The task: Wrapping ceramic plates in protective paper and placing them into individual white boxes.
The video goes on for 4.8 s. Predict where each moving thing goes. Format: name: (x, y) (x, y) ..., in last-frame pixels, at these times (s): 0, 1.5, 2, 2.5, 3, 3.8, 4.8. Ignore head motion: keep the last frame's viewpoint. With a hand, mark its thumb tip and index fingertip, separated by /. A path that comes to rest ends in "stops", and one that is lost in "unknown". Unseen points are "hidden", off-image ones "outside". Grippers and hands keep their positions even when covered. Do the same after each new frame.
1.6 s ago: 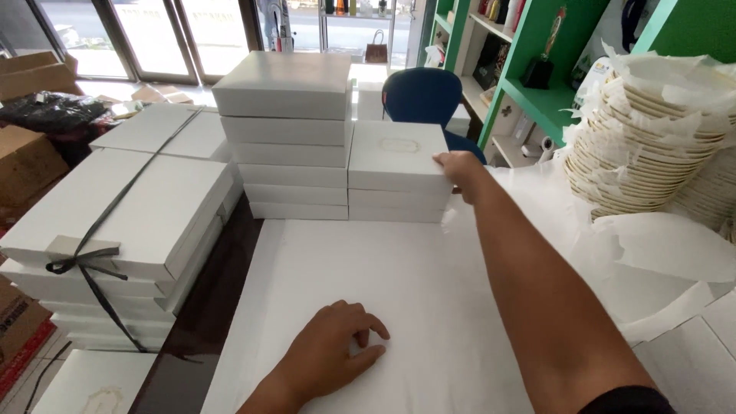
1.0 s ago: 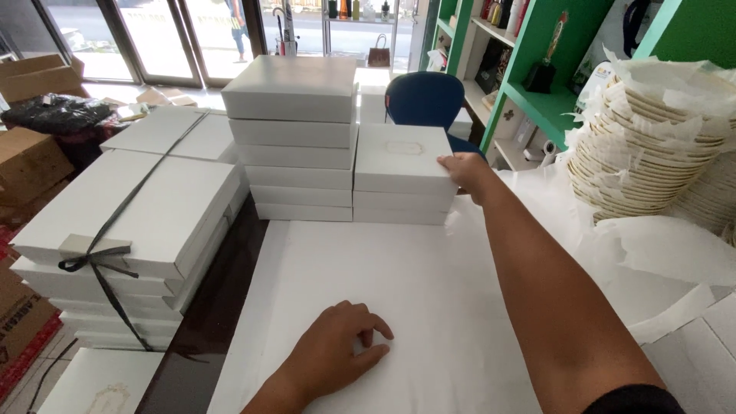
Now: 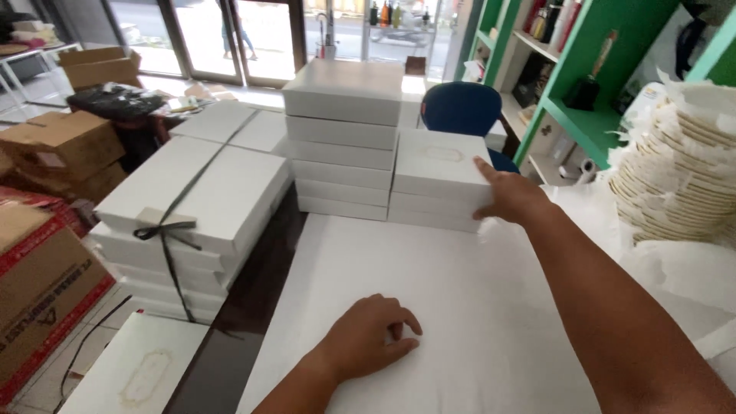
yellow-rimmed white plate: (707, 113) (733, 107) (731, 94) outside outside (459, 352) (447, 399)
yellow-rimmed white plate: hidden hidden hidden (721, 90) outside (448, 351) (430, 395)
left hand: (411, 344)/(415, 339) (396, 330)/(403, 334) (396, 327)/(402, 334) (398, 324)/(402, 330) (400, 324)/(406, 335) (388, 299)/(400, 277) (388, 312)/(382, 325)
right hand: (475, 221)/(474, 157) (681, 131)/(700, 126) (688, 124)/(715, 120) (711, 98)/outside outside (430, 400)/(422, 381) (495, 388)/(516, 413)

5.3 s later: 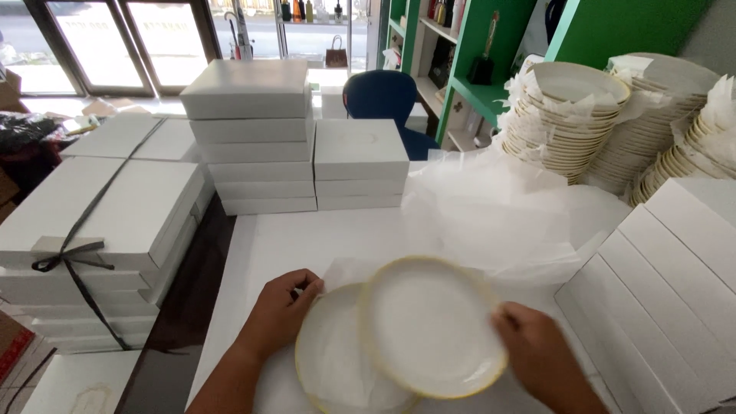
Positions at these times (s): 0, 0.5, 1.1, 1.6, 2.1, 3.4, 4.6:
yellow-rimmed white plate: (432, 328) (508, 335) (487, 338) (487, 338) (487, 338) (505, 334) (363, 333)
yellow-rimmed white plate: (343, 351) (366, 357) (366, 357) (366, 357) (366, 357) (366, 357) (363, 347)
thin white wrapping sheet: (340, 336) (360, 345) (363, 302) (369, 283) (367, 357) (373, 358) (363, 362)
left hand: (320, 283)/(319, 303) (328, 299)/(325, 297) (316, 284)/(328, 294) (304, 298)/(307, 301) (320, 336)/(327, 328) (315, 295)/(279, 315) (305, 295)/(296, 317)
right hand: (495, 318)/(514, 342) (575, 343)/(587, 374) (460, 319)/(498, 253) (448, 300)/(460, 306) (448, 393)/(443, 390) (565, 371)/(553, 366) (430, 328)/(418, 306)

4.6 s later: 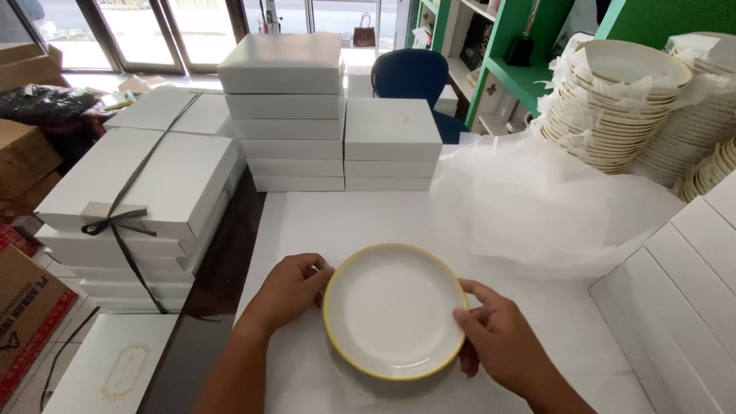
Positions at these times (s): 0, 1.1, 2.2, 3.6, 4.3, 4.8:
yellow-rimmed white plate: (394, 310) (395, 335) (418, 300) (409, 334) stops
yellow-rimmed white plate: (391, 324) hidden (421, 303) hidden hidden hidden
white box with gold emblem: hidden outside outside (364, 215) (379, 243) (368, 245)
left hand: (333, 271)/(325, 291) (351, 294)/(319, 305) outside (345, 205)/(318, 192) (381, 275)/(348, 221) (381, 265)/(343, 226)
right hand: (459, 311)/(446, 288) (443, 300)/(442, 311) (462, 258)/(465, 282) (422, 206)/(436, 210) (402, 267)/(396, 228) (407, 262)/(394, 237)

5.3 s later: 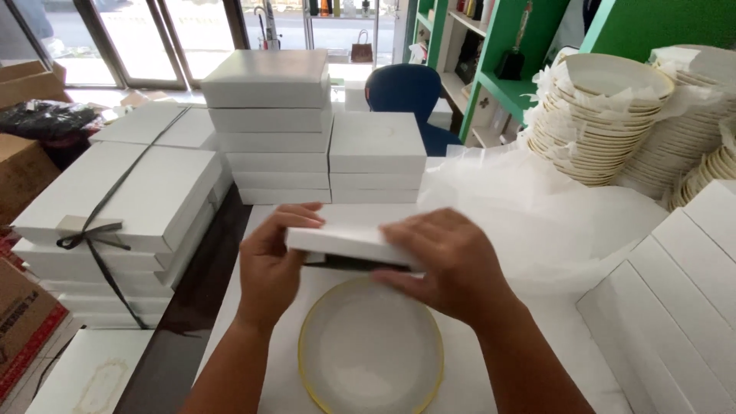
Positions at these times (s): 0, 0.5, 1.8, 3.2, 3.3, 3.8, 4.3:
yellow-rimmed white plate: (370, 347) (370, 347) (370, 347) (367, 350) (374, 352) (436, 346) (445, 354)
white box with gold emblem: (354, 247) (367, 244) (355, 224) (372, 213) (376, 219) (380, 234) (387, 237)
left hand: (316, 232)/(319, 229) (305, 225)/(315, 222) (286, 215)/(296, 219) (320, 250)/(333, 216) (318, 250)/(333, 218) (314, 259)/(330, 263) (339, 277)/(367, 263)
right hand: (379, 265)/(377, 232) (407, 216)/(416, 232) (418, 202)/(425, 208) (422, 360)/(420, 344) (436, 357)/(421, 336) (482, 333)/(505, 353) (502, 368)/(508, 369)

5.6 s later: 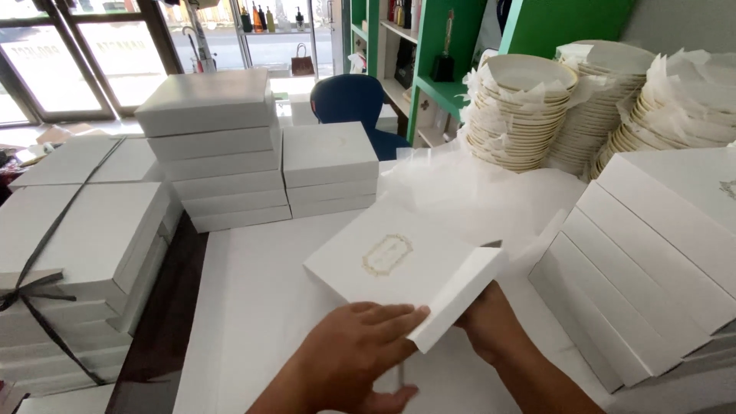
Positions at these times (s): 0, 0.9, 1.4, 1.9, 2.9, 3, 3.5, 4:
yellow-rimmed white plate: hidden (362, 248) (343, 220) (343, 223) (349, 241) (350, 251) hidden hidden
white box with gold emblem: (397, 267) (366, 241) (348, 259) (348, 262) (347, 268) stops
left hand: (411, 389)/(409, 348) (328, 286)/(297, 278) (319, 281)/(304, 247) (319, 285)/(304, 252) (283, 268)/(236, 225) (273, 269)/(256, 225) (265, 260)/(271, 254) (289, 273)/(273, 258)
right hand: (450, 279)/(437, 280) (486, 234)/(490, 209) (369, 262)/(379, 240) (368, 265)/(380, 240) (410, 238)/(420, 205) (425, 236)/(421, 217) (433, 238)/(426, 226) (437, 237)/(428, 230)

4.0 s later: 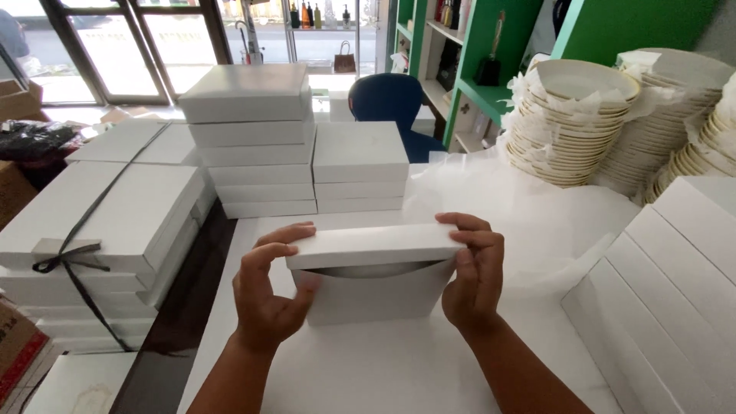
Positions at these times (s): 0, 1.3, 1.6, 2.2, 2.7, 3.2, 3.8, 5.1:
white box with gold emblem: (373, 275) (370, 275) (354, 277) (362, 281) (364, 278) (377, 279) (374, 275) hidden
left hand: (309, 269)/(294, 253) (287, 255)/(294, 253) (283, 256)/(287, 250) (284, 250)/(295, 243) (320, 271)/(326, 241) (322, 268)/(323, 251) (328, 265)/(333, 260) unknown
right hand: (466, 250)/(456, 240) (461, 245)/(449, 231) (401, 241)/(403, 237) (298, 251)/(289, 230) (409, 268)/(396, 224) (434, 263)/(438, 235) (438, 259)/(441, 251) unknown

